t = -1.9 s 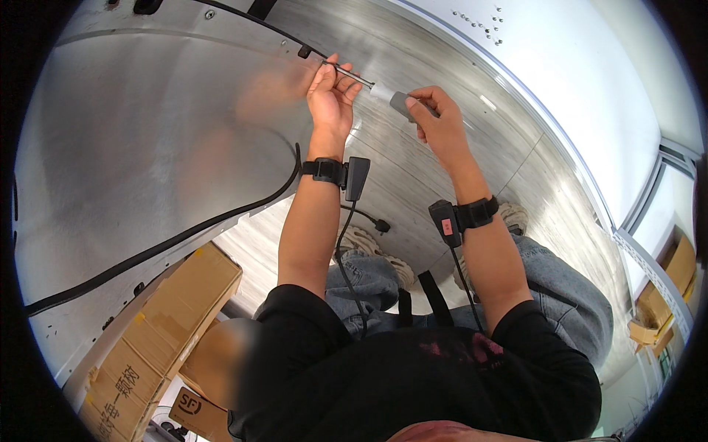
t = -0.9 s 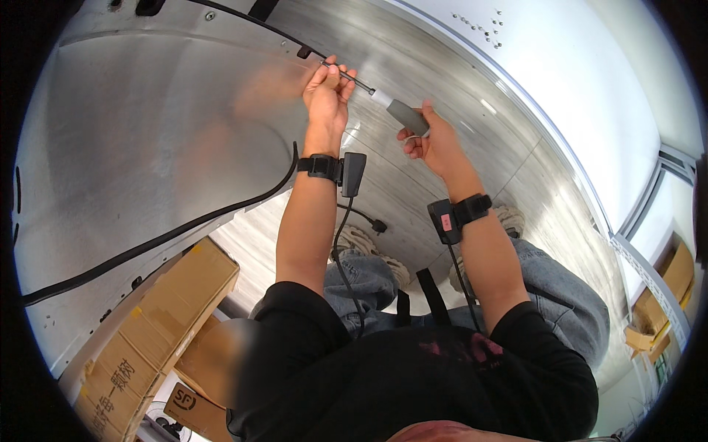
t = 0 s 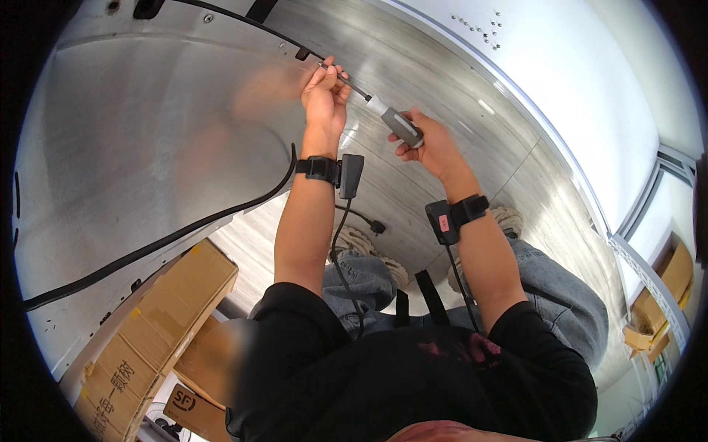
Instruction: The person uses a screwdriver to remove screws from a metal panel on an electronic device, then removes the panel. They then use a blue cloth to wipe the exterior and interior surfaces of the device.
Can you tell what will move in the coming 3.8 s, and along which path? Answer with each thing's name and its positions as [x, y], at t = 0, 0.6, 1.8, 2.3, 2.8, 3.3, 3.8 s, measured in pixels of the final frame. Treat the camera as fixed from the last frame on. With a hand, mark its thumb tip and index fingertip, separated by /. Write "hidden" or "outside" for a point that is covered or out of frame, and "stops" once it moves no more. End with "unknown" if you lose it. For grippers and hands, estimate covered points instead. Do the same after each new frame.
gray-handled screwdriver: [381, 109] [379, 113] [378, 113] [382, 110] [381, 113] [400, 120] [448, 115]
small silver screw: [321, 64] [322, 64] [320, 65] [319, 64] [322, 63] [344, 66] [419, 14]
left hand: [330, 66]/[333, 58] [317, 66]/[331, 59] [317, 70]/[333, 57] [316, 70]/[334, 57] [319, 68]/[334, 59] [345, 68]/[353, 61] [417, 19]/[415, 15]
right hand: [405, 120]/[398, 115] [394, 127]/[396, 117] [387, 135]/[393, 121] [404, 122]/[398, 112] [391, 136]/[394, 117] [411, 140]/[410, 121] [452, 135]/[453, 121]

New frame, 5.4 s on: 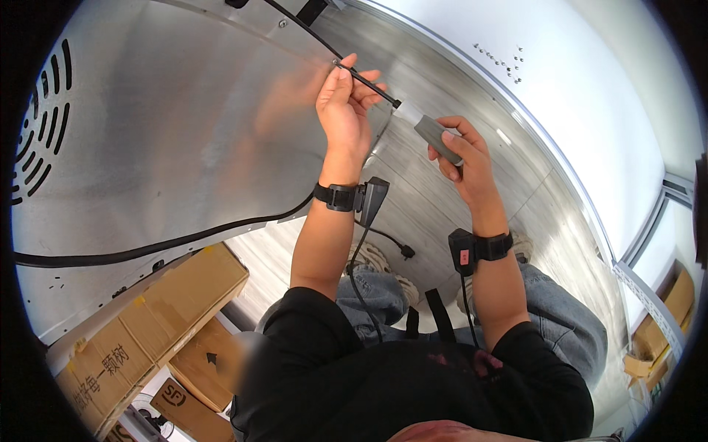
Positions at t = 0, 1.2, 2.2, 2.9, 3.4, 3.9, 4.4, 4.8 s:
left hand: [342, 70]/[356, 57] [348, 65]/[360, 64] [346, 61]/[359, 63] [347, 64]/[357, 64] [346, 62]/[357, 64] [349, 61]/[357, 59] [333, 62]/[350, 53] [317, 68]/[344, 48]
right hand: [448, 132]/[436, 126] [445, 133]/[444, 122] [445, 130]/[454, 108] [443, 133]/[457, 110] [435, 137]/[450, 115] [463, 126]/[471, 96] [463, 115]/[452, 112] [458, 115]/[445, 126]

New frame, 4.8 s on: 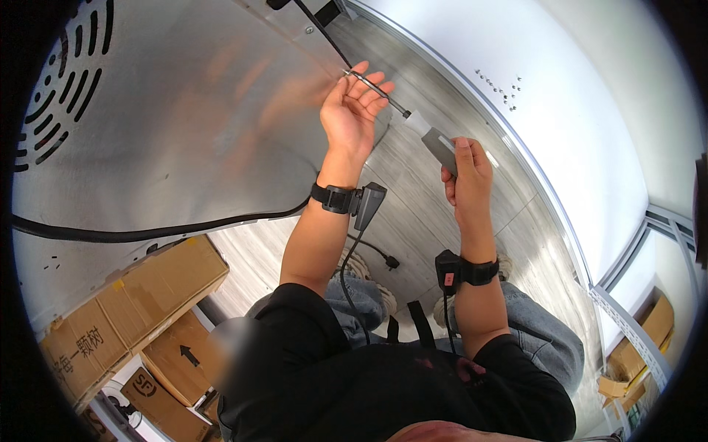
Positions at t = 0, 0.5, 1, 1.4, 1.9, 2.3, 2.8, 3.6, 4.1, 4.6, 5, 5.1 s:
gray-handled screwdriver: [421, 127] [422, 129] [423, 125] [431, 127] [437, 132] [451, 137] [461, 141] [491, 153] [543, 175] [547, 172] [536, 132] [528, 124]
small silver screw: [345, 71] [344, 71] [344, 69] [354, 71] [364, 78] [386, 88] [399, 89] [444, 91] [520, 122] [518, 120] hidden hidden
left hand: [339, 78]/[366, 64] [342, 77]/[366, 65] [344, 76]/[367, 64] [351, 75]/[372, 65] [358, 77]/[378, 76] [380, 84]/[397, 89] [393, 85]/[410, 90] [435, 86]/[447, 90] [521, 126]/[514, 121] [519, 126]/[512, 117] [491, 63]/[501, 66] [467, 45]/[486, 47]
right hand: [462, 138]/[449, 147] [463, 139]/[455, 154] [452, 141]/[456, 139] [470, 137]/[458, 139] [470, 145]/[463, 142] [483, 147]/[474, 151] [493, 150]/[486, 157] [517, 163]/[510, 171] [554, 196]/[545, 199] [558, 195]/[549, 197] [565, 160]/[555, 165] [561, 150]/[551, 156]

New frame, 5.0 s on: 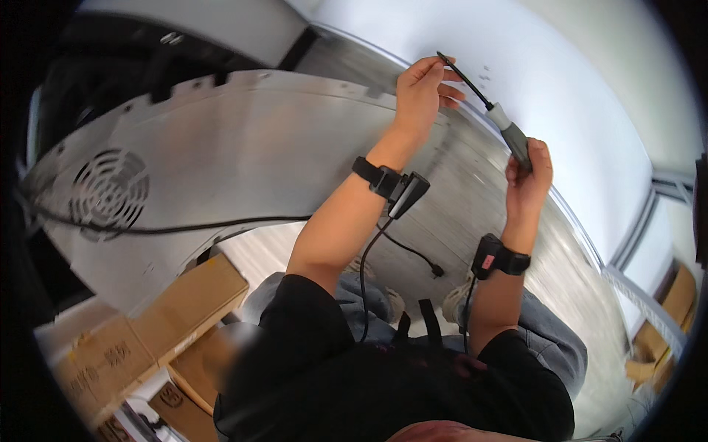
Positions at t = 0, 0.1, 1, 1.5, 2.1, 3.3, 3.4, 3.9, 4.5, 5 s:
gray-handled screwdriver: [501, 119] [486, 114] [369, 123] [362, 125] [353, 132] [355, 128] [358, 126] [359, 128] [366, 125] [365, 128]
small silver screw: hidden hidden [268, 60] [267, 66] [264, 67] [270, 66] [267, 67] [268, 67] [272, 64] [282, 63]
left hand: [440, 66]/[453, 65] [408, 58]/[428, 54] [277, 72]/[302, 58] [273, 75]/[298, 62] [273, 69]/[293, 65] [285, 64]/[300, 62] [287, 66]/[299, 62] [294, 67]/[303, 58] [279, 69]/[299, 59] [263, 68]/[295, 58]
right hand: [535, 140]/[526, 147] [523, 131]/[515, 139] [415, 145]/[414, 143] [394, 156]/[408, 142] [370, 176]/[400, 134] [385, 177]/[420, 139] [389, 172]/[431, 134] [391, 164]/[434, 122] [392, 166]/[412, 133] [390, 171]/[410, 148]

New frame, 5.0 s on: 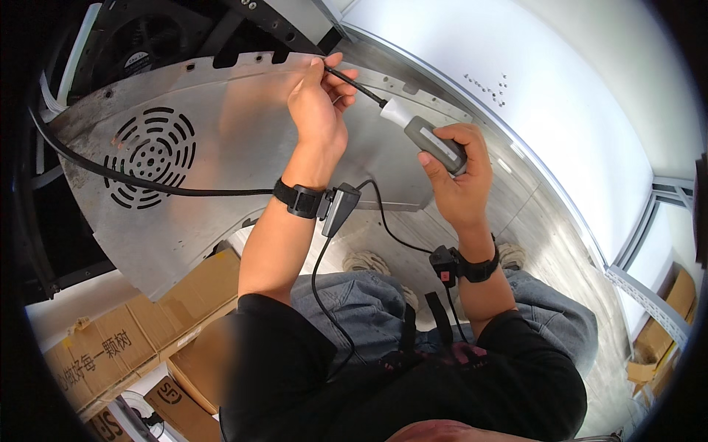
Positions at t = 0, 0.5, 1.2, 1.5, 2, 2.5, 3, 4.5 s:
gray-handled screwdriver: [403, 117] [443, 94] [401, 124] [397, 123] [401, 116] [403, 118] [402, 123] [506, 109]
left hand: [314, 63]/[341, 58] [312, 69]/[340, 63] [308, 72]/[342, 61] [311, 71]/[345, 65] [332, 62]/[348, 64] [337, 63]/[346, 62] [323, 63]/[344, 62] [420, 106]/[438, 122]
right hand: [421, 155]/[439, 135] [460, 129]/[460, 111] [430, 147]/[428, 130] [425, 146]/[425, 131] [419, 154]/[435, 123] [422, 151]/[435, 120] [416, 160]/[423, 128] [484, 145]/[484, 118]

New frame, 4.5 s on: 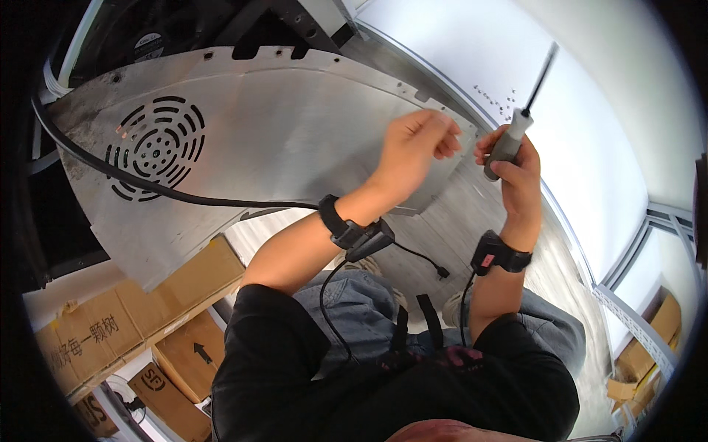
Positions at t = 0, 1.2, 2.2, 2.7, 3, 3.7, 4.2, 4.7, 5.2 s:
gray-handled screwdriver: [518, 126] [578, 97] [521, 114] [515, 114] [514, 116] [512, 110] [541, 119] [584, 141] [547, 144]
left hand: [436, 114]/[452, 132] [553, 126]/[547, 121] [488, 164]/[487, 148] [481, 159]/[486, 152] [478, 162]/[483, 155] [486, 173]/[486, 167] [511, 116]/[511, 111] [510, 114]/[511, 107] [494, 159]/[493, 137]
right hand: [493, 159]/[494, 132] [559, 121]/[562, 115] [522, 125]/[525, 115] [516, 125]/[520, 115] [515, 126]/[519, 116] [513, 123]/[518, 112] [538, 134]/[543, 121] [593, 163]/[602, 146] [555, 151]/[565, 143]

